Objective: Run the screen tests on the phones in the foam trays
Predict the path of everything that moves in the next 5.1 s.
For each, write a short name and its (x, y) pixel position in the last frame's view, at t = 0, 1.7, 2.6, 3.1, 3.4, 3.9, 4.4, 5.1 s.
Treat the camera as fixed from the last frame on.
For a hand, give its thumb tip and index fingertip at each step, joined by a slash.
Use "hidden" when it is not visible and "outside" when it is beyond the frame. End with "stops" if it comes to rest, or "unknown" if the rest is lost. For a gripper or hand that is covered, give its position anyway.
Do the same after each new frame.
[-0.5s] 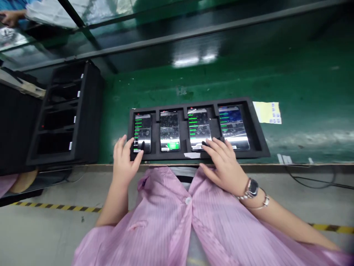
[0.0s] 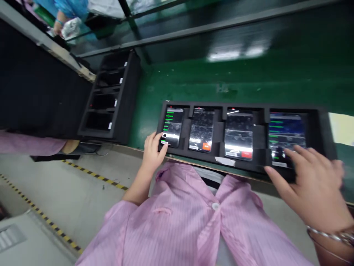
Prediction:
black foam tray with four phones: (241, 138) (229, 69) stops
black foam tray with four phones: (108, 92) hidden (117, 151) (196, 150) (229, 140) (235, 135) stops
right hand: (269, 167)/(279, 149) (225, 99)/(241, 70) (166, 124)/(170, 123) (285, 170)/(277, 153) outside/(341, 158) (303, 154)/(330, 135) (310, 148)/(320, 137) (246, 148)/(252, 130)

